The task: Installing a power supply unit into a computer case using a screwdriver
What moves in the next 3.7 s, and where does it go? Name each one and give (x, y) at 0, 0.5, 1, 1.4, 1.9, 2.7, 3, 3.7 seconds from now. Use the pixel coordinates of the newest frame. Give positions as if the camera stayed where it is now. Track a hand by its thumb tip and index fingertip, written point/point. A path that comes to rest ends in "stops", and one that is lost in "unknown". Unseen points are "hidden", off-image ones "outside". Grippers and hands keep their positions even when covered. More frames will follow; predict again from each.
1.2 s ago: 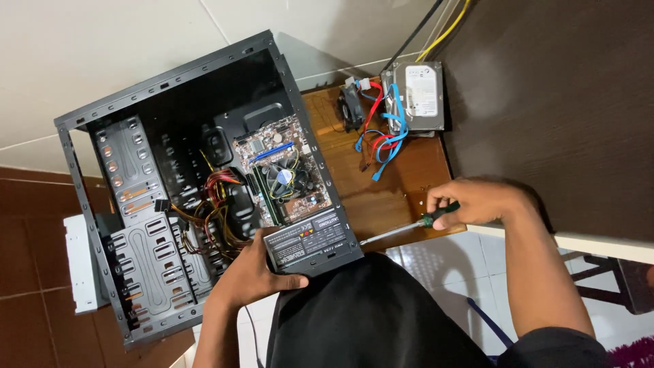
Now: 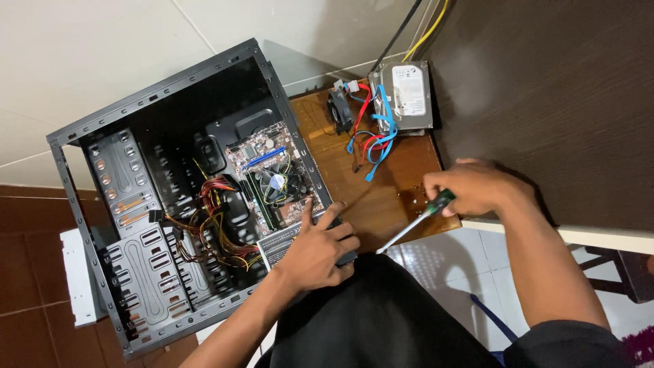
green-handled screwdriver: (421, 217) (409, 178) (445, 161) (441, 170) (427, 164) (426, 176) (400, 167) (329, 199)
left hand: (350, 263)/(349, 249) (335, 280)/(295, 214) (320, 280)/(285, 228) (319, 283)/(293, 233) (316, 284)/(295, 234) (242, 296)/(261, 284) unknown
right hand: (445, 216)/(438, 201) (419, 203)/(432, 196) (430, 192)/(437, 189) (443, 193)/(439, 185) (432, 192)/(436, 185) (396, 196)/(411, 204) (347, 184)/(370, 191) (292, 232)/(314, 230)

